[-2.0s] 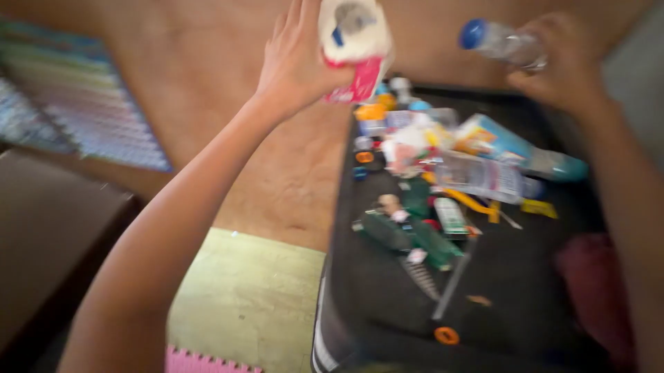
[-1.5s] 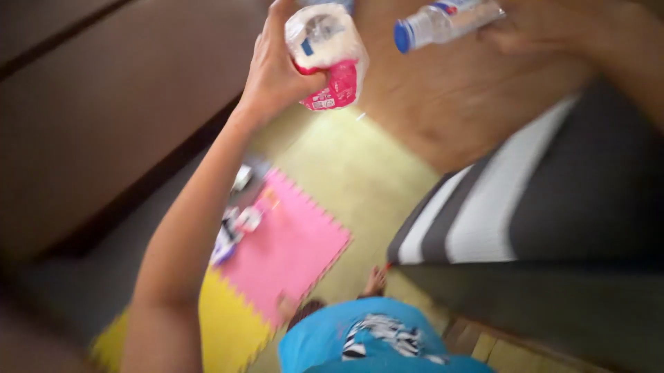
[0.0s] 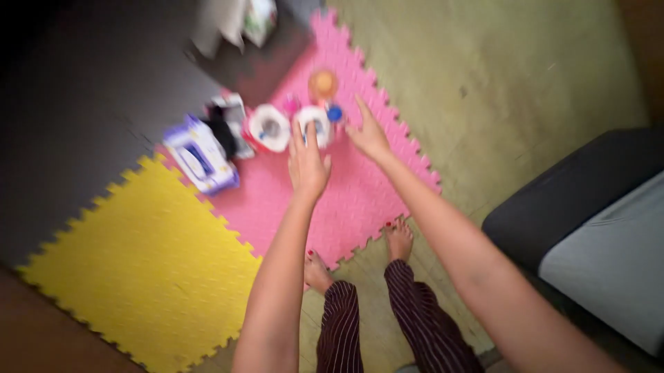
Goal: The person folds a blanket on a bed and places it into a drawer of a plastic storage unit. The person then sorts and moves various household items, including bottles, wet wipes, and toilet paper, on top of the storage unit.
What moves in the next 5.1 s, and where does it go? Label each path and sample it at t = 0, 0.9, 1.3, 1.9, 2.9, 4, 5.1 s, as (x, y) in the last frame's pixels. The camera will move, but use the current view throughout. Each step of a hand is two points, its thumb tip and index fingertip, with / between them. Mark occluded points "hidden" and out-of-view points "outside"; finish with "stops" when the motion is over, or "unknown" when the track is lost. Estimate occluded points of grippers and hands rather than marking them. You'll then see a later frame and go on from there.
blue and orange box: hidden hidden hidden hidden hidden (362, 131) (520, 286)
small bottle with turquoise cap: hidden hidden hidden hidden hidden (375, 119) (519, 238)

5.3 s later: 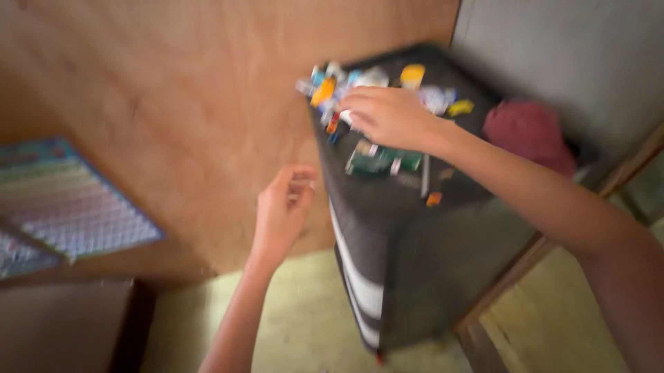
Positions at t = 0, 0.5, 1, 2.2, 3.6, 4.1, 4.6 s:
small jar with yellow lid: (412, 77) (415, 80) (420, 68) (384, 67) (271, 174) (205, 284) outside
isopropyl alcohol bottle with blue cap: (434, 99) (434, 99) (434, 99) (414, 102) (252, 156) (180, 256) outside
clear labelled bottle with blue cap: (339, 105) (339, 105) (339, 105) hidden (363, 90) hidden hidden
left hand: (310, 184)/(312, 170) (394, 87)/(392, 75) (401, 59)/(403, 83) (375, 53)/(376, 70) (260, 172)/(259, 170) (211, 259)/(213, 246) outside
right hand: (355, 120)/(348, 111) (413, 91)/(413, 70) (421, 89)/(404, 56) (443, 117)/(418, 86) (337, 111)/(323, 104) unknown

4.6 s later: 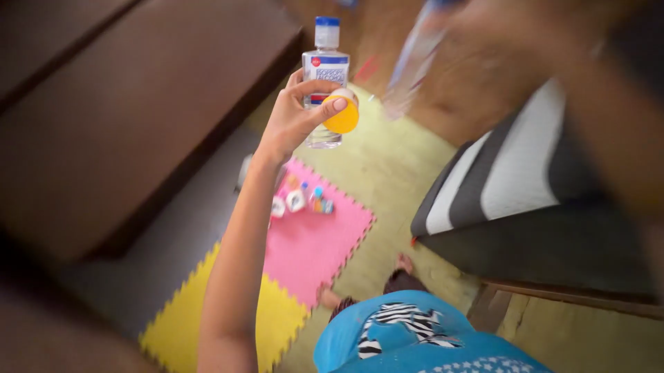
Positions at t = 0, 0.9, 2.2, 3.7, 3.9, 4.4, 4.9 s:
small jar with yellow lid: (339, 112) (284, 238) (288, 234) stops
isopropyl alcohol bottle with blue cap: (326, 83) (270, 230) stops
left hand: (344, 109)/(338, 97) (285, 235)/(271, 231) (336, 155)/(337, 150) outside outside outside outside

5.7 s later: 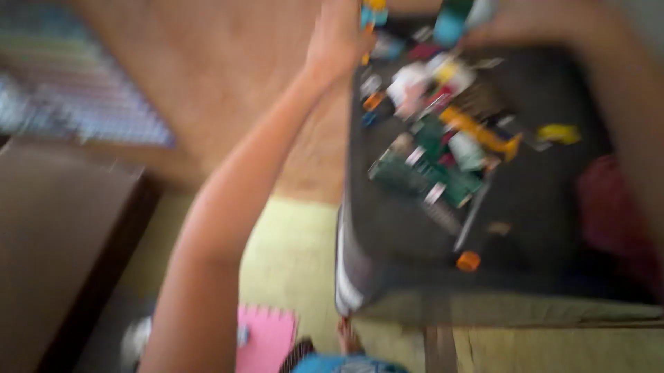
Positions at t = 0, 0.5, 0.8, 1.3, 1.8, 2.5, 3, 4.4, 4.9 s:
orange and blue toy figures: (371, 23) (131, 254) outside outside outside hidden hidden hidden hidden
small white bottle with dark green cap: (472, 10) (229, 275) (142, 370) outside outside hidden hidden hidden hidden
light blue oval container: (449, 29) (143, 244) outside outside outside hidden hidden hidden hidden
small clear bottle with light blue cap: (371, 18) (371, 18) (371, 18) (371, 18) (371, 18) (371, 18) (371, 18) (410, 15) outside
small black strap-like item: hidden hidden hidden hidden hidden hidden outside (428, 1) outside
white dropper bottle with yellow label: (452, 72) (452, 72) (452, 72) (452, 72) (452, 72) (452, 72) (452, 72) (522, 60) (585, 85)
brown woven pouch: (482, 102) (482, 102) (482, 102) (482, 102) (482, 102) (482, 102) (482, 102) (482, 102) (542, 59)
left hand: (365, 40)/(361, 15) (113, 289)/(91, 277) outside outside outside (155, 341)/(147, 325) (308, 190)/(322, 173) (396, 18)/(410, 6) outside
right hand: (470, 55)/(475, 27) (165, 268)/(151, 242) outside/(150, 370) outside outside/(223, 362) (111, 367)/(96, 352) (385, 124)/(373, 112) (519, 81)/(513, 57) (555, 91)/(553, 57)

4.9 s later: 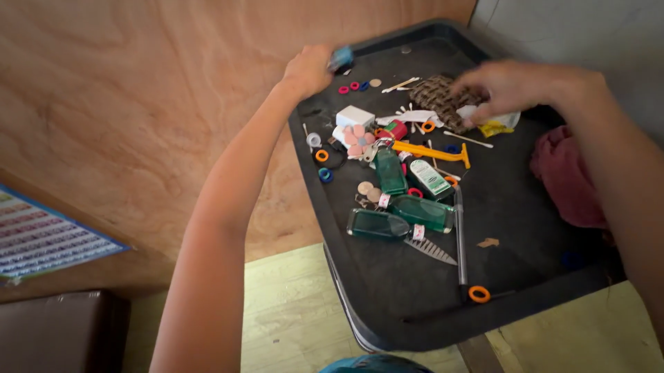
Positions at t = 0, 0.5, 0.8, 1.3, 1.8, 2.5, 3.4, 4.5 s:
small clear bottle with light blue cap: (337, 59) (390, 91) (394, 109) (394, 109) (394, 109) (394, 109) (394, 104) (436, 55)
small black strap-like item: (343, 67) (382, 64) (283, 147) (318, 222) (282, 226) hidden hidden hidden
dark gray plastic drawer: hidden (333, 239) (333, 239) (329, 231) (306, 226) (267, 251) (287, 211) hidden
left hand: (330, 69)/(332, 56) (383, 90)/(374, 60) (274, 130)/(265, 130) (324, 201)/(332, 200) (289, 215)/(291, 205) (285, 159)/(285, 150) (292, 168)/(284, 148) (373, 141)/(377, 139)
right hand: (466, 126)/(452, 96) (422, 99)/(428, 75) (407, 101)/(410, 83) (324, 182)/(313, 165) (363, 143)/(355, 128) (287, 145)/(285, 135) (415, 99)/(404, 87) (447, 79)/(456, 54)

